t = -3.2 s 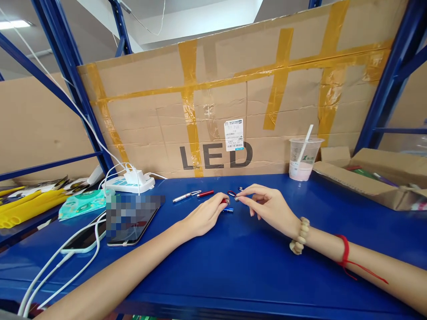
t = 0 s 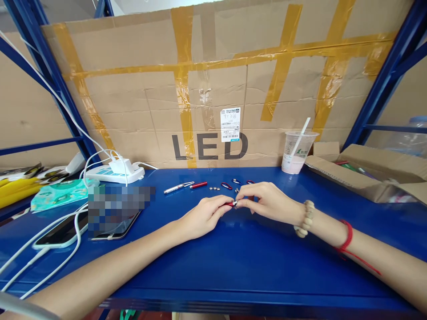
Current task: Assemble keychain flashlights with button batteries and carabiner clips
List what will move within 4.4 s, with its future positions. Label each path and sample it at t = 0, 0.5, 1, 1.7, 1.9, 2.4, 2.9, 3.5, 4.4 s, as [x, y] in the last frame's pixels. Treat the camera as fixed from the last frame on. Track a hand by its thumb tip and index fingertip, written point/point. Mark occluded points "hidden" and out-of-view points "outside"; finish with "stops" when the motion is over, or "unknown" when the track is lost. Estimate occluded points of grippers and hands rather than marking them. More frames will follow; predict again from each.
red flashlight body: [228, 204] [229, 208] [213, 188] [215, 195] [215, 195] [221, 196] [212, 196] [221, 195] [225, 206]
silver end cap with ring: [234, 204] [233, 205] [220, 186] [220, 192] [221, 192] [228, 196] [227, 196] [229, 193] [231, 206]
left hand: [231, 206]/[237, 207] [232, 210]/[237, 204] [218, 190]/[224, 189] [222, 195]/[227, 194] [224, 196]/[227, 192] [226, 200]/[229, 197] [225, 197]/[224, 191] [225, 197]/[230, 194] [227, 207]/[231, 208]
right hand: [235, 203]/[240, 208] [231, 206]/[244, 221] [234, 196]/[230, 188] [231, 204]/[228, 196] [232, 204]/[223, 194] [233, 199]/[233, 200] [230, 200]/[229, 200] [235, 192]/[228, 192] [231, 204]/[235, 206]

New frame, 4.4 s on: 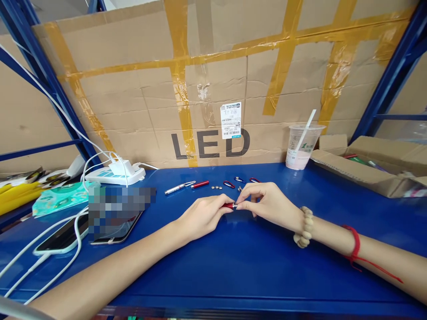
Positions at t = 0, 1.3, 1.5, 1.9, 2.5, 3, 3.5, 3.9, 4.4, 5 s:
red flashlight body: [228, 205] [208, 184] [201, 179] [203, 180] [212, 184] [216, 193] [216, 192] [217, 194] [221, 201] [223, 197]
silver end cap with ring: [235, 205] [216, 180] [208, 173] [208, 174] [214, 177] [221, 185] [220, 185] [220, 187] [233, 194] [232, 194]
red carabiner clip: [254, 180] [254, 180] [254, 180] [249, 185] [227, 193] [232, 199] [235, 200] [237, 199] [233, 186] [232, 188]
left hand: [230, 207]/[234, 207] [217, 183]/[218, 184] [209, 175]/[211, 177] [212, 174]/[211, 181] [226, 180]/[218, 185] [228, 190]/[224, 192] [231, 190]/[222, 195] [231, 191]/[223, 196] [233, 196]/[228, 198] [233, 193]/[235, 200]
right hand: [234, 204]/[238, 206] [250, 176]/[246, 171] [254, 181]/[253, 180] [253, 185]/[253, 188] [235, 197]/[232, 195] [231, 205]/[224, 198] [232, 205]/[231, 211] [232, 201]/[232, 212] [239, 188]/[227, 184] [238, 190]/[227, 186]

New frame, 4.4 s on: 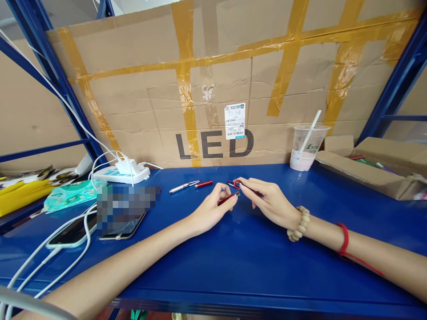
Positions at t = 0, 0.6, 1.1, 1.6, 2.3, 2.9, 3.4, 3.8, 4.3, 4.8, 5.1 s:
red flashlight body: [225, 200] [227, 196] [219, 190] [219, 188] [219, 194] [218, 191] [214, 191] [216, 191] [218, 188] [226, 198] [233, 205]
silver end cap with ring: [237, 194] [236, 193] [228, 185] [223, 183] [224, 190] [226, 189] [231, 196] [238, 199] [242, 179] [240, 193] [243, 204]
red carabiner clip: [239, 185] [237, 187] [236, 188] [235, 190] [233, 198] [236, 190] [241, 191] [244, 195] [249, 203] stops
left hand: [237, 196]/[232, 198] [237, 193]/[239, 200] [228, 187]/[232, 188] [230, 184]/[228, 190] [231, 192]/[225, 195] [238, 192]/[225, 192] [243, 201]/[219, 190] [245, 200]/[222, 191] [225, 181]/[228, 192] [236, 201]/[241, 196] [237, 207]/[243, 207]
right hand: [243, 188]/[232, 183] [242, 189]/[231, 186] [240, 193]/[228, 180] [239, 194]/[228, 181] [236, 205]/[228, 201] [241, 194]/[231, 193] [243, 191]/[237, 195] [238, 198]/[231, 200] [246, 180]/[243, 181] [243, 192]/[242, 195] [241, 202]/[245, 205]

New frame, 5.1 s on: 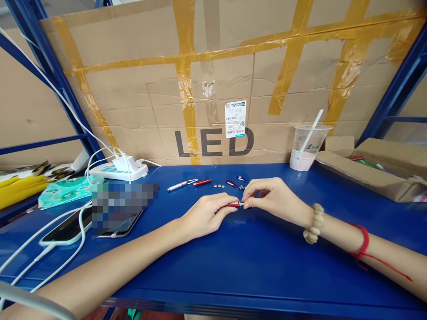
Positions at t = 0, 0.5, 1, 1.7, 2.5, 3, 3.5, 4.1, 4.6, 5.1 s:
red flashlight body: [232, 204] [233, 201] [224, 195] [215, 186] [215, 186] [218, 189] [228, 194] [218, 188] [214, 187] [214, 188]
silver end cap with ring: [241, 204] [238, 199] [234, 192] [224, 181] [217, 175] [222, 178] [234, 189] [226, 183] [223, 186] [222, 186]
red carabiner clip: [247, 202] [247, 202] [247, 202] [247, 202] [237, 198] [239, 197] [240, 179] [238, 180] [235, 187] [235, 190]
left hand: [235, 207]/[241, 207] [233, 205]/[241, 198] [232, 196]/[236, 196] [226, 184]/[228, 189] [231, 187]/[222, 191] [232, 193]/[222, 195] [234, 194]/[230, 202] [227, 186]/[227, 191] [234, 187]/[222, 190] [231, 188]/[221, 190]
right hand: [239, 202]/[244, 205] [234, 205]/[242, 212] [242, 196]/[242, 191] [251, 199]/[244, 202] [238, 200]/[232, 196] [236, 202]/[231, 203] [247, 183]/[237, 178] [241, 187]/[231, 181] [238, 198]/[231, 191] [237, 198]/[229, 186]

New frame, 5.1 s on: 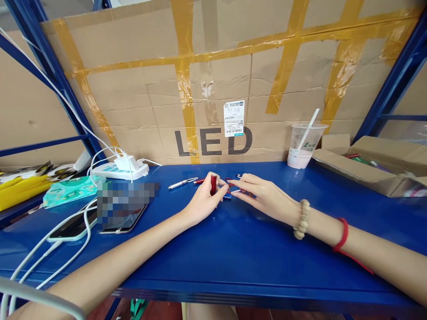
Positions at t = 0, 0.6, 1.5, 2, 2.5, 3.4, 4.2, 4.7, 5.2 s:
red flashlight body: [213, 185] [218, 187] [216, 187] [218, 188] [218, 188] [225, 189] [224, 191] [229, 200] [225, 199]
silver end cap with ring: [222, 183] [222, 181] [227, 187] [228, 188] [231, 194] [240, 178] [237, 190] [238, 198] [237, 193]
red carabiner clip: [234, 187] [233, 194] [232, 185] [229, 184] [235, 179] [250, 191] stops
left hand: [230, 185]/[221, 187] [229, 188]/[223, 190] [238, 191]/[222, 188] [240, 193]/[224, 188] [241, 196]/[223, 188] [235, 188]/[231, 198] [233, 193]/[237, 191] [234, 202]/[237, 205] [235, 200]/[242, 193]
right hand: [236, 194]/[228, 184] [233, 200]/[228, 199] [236, 192]/[232, 191] [234, 189]/[232, 197] [237, 182]/[232, 185] [241, 179]/[239, 180] [241, 187]/[241, 190] [239, 197]/[245, 200] [239, 193]/[241, 196]

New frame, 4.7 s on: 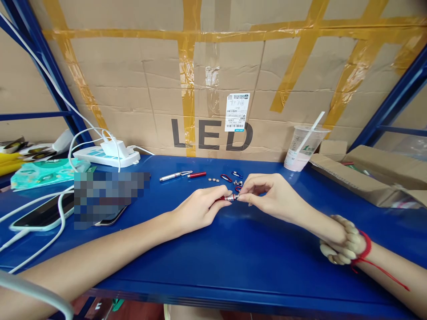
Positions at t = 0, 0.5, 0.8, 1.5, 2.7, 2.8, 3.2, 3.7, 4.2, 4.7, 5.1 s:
red flashlight body: [223, 198] [220, 196] [221, 197] [217, 191] [219, 195] [219, 194] [215, 182] [210, 181] [214, 186] [218, 183] [224, 189]
silver end cap with ring: [234, 196] [233, 191] [234, 195] [230, 188] [232, 193] [232, 192] [224, 179] [212, 170] [218, 175] [221, 174] [231, 184]
red carabiner clip: [246, 190] [246, 190] [246, 190] [246, 190] [246, 190] [246, 190] [246, 190] [233, 189] [235, 194] [234, 185] [232, 180]
left hand: [229, 201]/[231, 204] [231, 199]/[238, 191] [229, 200]/[232, 201] [226, 191]/[232, 188] [229, 199]/[229, 196] [230, 197]/[230, 193] [225, 182]/[225, 180] [226, 182]/[216, 186] [226, 190]/[217, 190] [230, 185]/[220, 192] [233, 187]/[234, 199]
right hand: [235, 196]/[240, 199] [236, 191]/[237, 195] [236, 196]/[240, 204] [235, 189]/[237, 190] [234, 193]/[234, 197] [234, 191]/[234, 196] [239, 185]/[240, 187] [237, 194]/[233, 196] [231, 200]/[223, 196] [237, 188]/[231, 193] [240, 186]/[228, 178]

